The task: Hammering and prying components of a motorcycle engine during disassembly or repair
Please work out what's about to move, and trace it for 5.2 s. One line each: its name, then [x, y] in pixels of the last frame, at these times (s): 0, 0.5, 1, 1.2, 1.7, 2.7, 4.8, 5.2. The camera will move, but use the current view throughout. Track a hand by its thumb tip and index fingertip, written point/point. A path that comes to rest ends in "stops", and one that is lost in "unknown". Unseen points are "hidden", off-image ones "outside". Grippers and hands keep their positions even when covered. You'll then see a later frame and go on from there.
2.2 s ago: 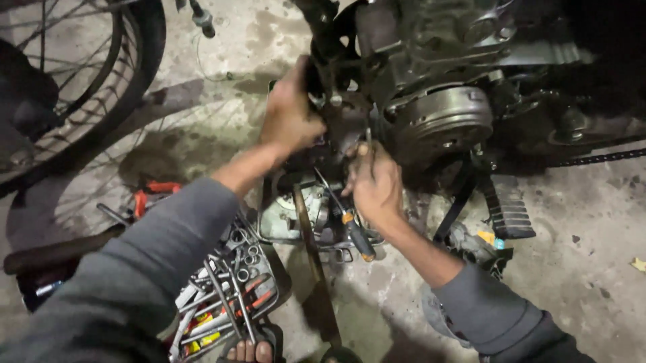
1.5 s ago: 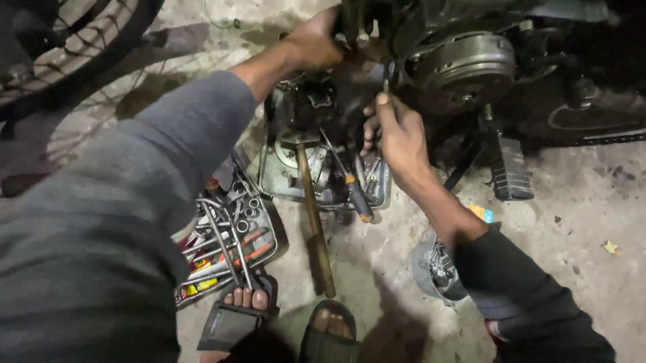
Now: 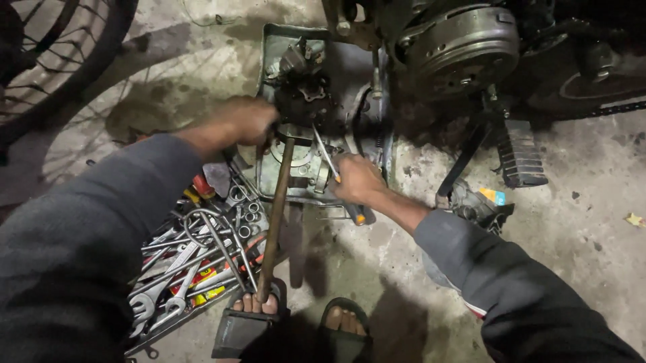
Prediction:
screwdriver with black and orange handle: [340, 183] [354, 161] [350, 155] [350, 155] [344, 147] [290, 137] [332, 207] [311, 159]
dark mounting bracket with two bolts: [288, 89] [272, 83] [288, 82] [277, 80] [267, 85] [253, 97] stops
left hand: [262, 134]/[260, 135] [255, 107]/[256, 106] [281, 94]/[281, 102] [266, 79]/[263, 83] [246, 93]/[251, 92] [283, 150]/[277, 156] [310, 209]/[304, 222] [297, 177]/[293, 178]
right hand: [333, 186]/[334, 173] [346, 165]/[352, 164] [359, 144]/[351, 141] [374, 133]/[389, 142] [337, 164]/[346, 165] [347, 192]/[347, 190] [356, 152]/[363, 146] [366, 138]/[378, 138]

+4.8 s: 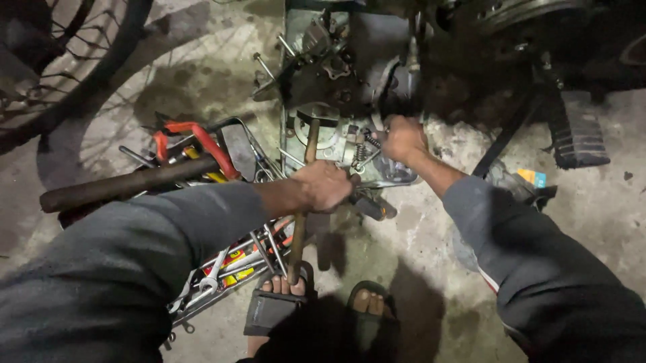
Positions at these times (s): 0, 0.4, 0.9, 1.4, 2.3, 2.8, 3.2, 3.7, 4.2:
screwdriver with black and orange handle: [351, 192] [329, 142] [219, 84] [244, 88] [295, 109] [285, 116] [277, 121] stops
silver bolt: hidden hidden [391, 119] [392, 132] [392, 129] [391, 123] [407, 126] [380, 132] hidden
left hand: [328, 194]/[323, 207] [315, 161]/[311, 162] [224, 69]/[220, 78] [257, 97]/[249, 102] [311, 124]/[293, 128] [309, 138]/[308, 126] [351, 169]/[348, 175] [311, 155]/[311, 153] [348, 154]/[347, 148]
right hand: [376, 134]/[383, 129] [386, 120]/[399, 119] [378, 116]/[388, 115] [379, 135]/[386, 130] [406, 114]/[403, 108] [406, 112]/[409, 104] [414, 108]/[424, 100] [383, 138]/[388, 139] [387, 113]/[409, 112]

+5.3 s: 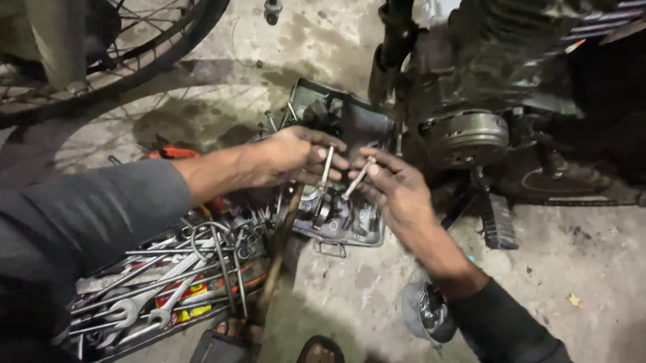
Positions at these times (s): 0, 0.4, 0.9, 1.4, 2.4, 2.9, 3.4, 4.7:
long steel bolt: [399, 139] [399, 139] [399, 139] [393, 142] [381, 149] [377, 130] [375, 124] [434, 105]
silver bolt: [358, 177] [360, 184] [367, 187] [351, 181] [341, 125] [378, 134] [380, 127] [308, 158]
silver bolt: [327, 167] [343, 176] [361, 186] [346, 177] [339, 122] [379, 129] [382, 123] hidden
left hand: [326, 156]/[345, 146] [349, 172]/[360, 158] [371, 177]/[375, 159] [366, 166]/[363, 149] [337, 90]/[351, 95] [373, 105]/[391, 78] [380, 104]/[388, 70] [320, 138]/[327, 132]
right hand: [366, 169]/[364, 150] [373, 168]/[373, 150] [377, 168]/[380, 152] [387, 139]/[371, 140] [406, 184]/[392, 149] [383, 173]/[399, 148] [380, 166]/[394, 160] [443, 126]/[444, 139]

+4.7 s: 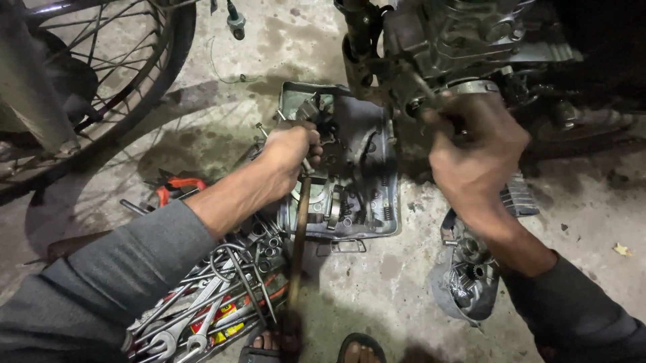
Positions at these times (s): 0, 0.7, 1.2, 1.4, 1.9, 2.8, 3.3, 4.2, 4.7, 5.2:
silver bolt: [306, 164] [326, 141] [342, 123] [345, 124] [365, 127] [354, 150] [350, 145] [364, 116] [372, 98] [376, 97]
silver bolt: hidden [320, 147] [342, 147] [343, 147] hidden hidden hidden [307, 176] [314, 130] hidden
left hand: [313, 142]/[319, 135] [317, 122]/[335, 109] [329, 132]/[347, 95] [331, 128]/[349, 93] [346, 119]/[353, 117] [333, 137]/[342, 147] [332, 135]/[342, 141] [318, 176]/[308, 167] [333, 74]/[340, 63] [351, 71]/[352, 50]
right hand: [431, 107]/[438, 118] [396, 104]/[401, 103] [344, 171]/[353, 144] [361, 157]/[367, 136] [392, 122]/[377, 127] [368, 142]/[361, 143] [365, 143]/[360, 133] [324, 207]/[329, 199] [386, 121]/[385, 117] [388, 114]/[389, 118]

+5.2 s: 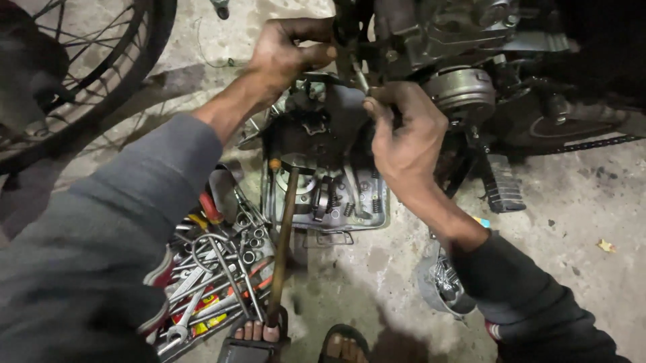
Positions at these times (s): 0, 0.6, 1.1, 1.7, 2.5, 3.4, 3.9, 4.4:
silver bolt: [361, 80] [353, 73] [351, 66] [353, 60] hidden hidden hidden hidden
left hand: [338, 54]/[339, 31] [338, 56]/[339, 16] [340, 55]/[342, 15] [341, 53]/[340, 11] [330, 54]/[332, 32] [338, 41]/[337, 7] [328, 41]/[326, 10] [327, 46]/[323, 20]
right hand: [373, 98]/[374, 103] [368, 110]/[361, 109] [360, 106]/[348, 88] [355, 71]/[346, 87] [327, 75]/[325, 82] [340, 51]/[331, 65] [334, 61]/[324, 74] [322, 63]/[321, 80]

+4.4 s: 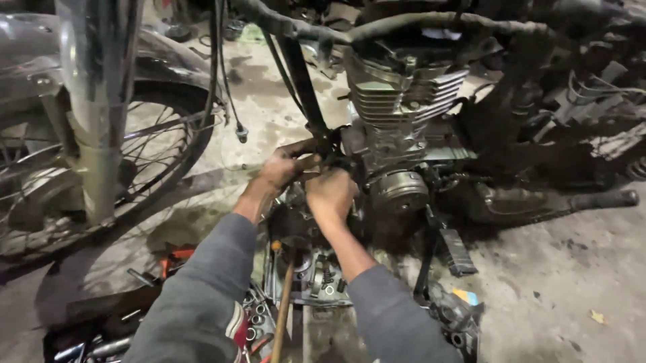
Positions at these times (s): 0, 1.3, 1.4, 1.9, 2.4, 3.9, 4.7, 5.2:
hammer with wooden handle: [285, 305] [285, 305] [285, 305] [337, 302] [422, 229] [404, 196] [409, 199] [404, 196]
right hand: [321, 167]/[321, 177] [347, 189]/[326, 212] [324, 228]/[313, 243] [308, 251]/[313, 259] [379, 244]/[397, 233] [370, 208]/[383, 197] [377, 228]/[394, 210] [375, 203]/[394, 196]

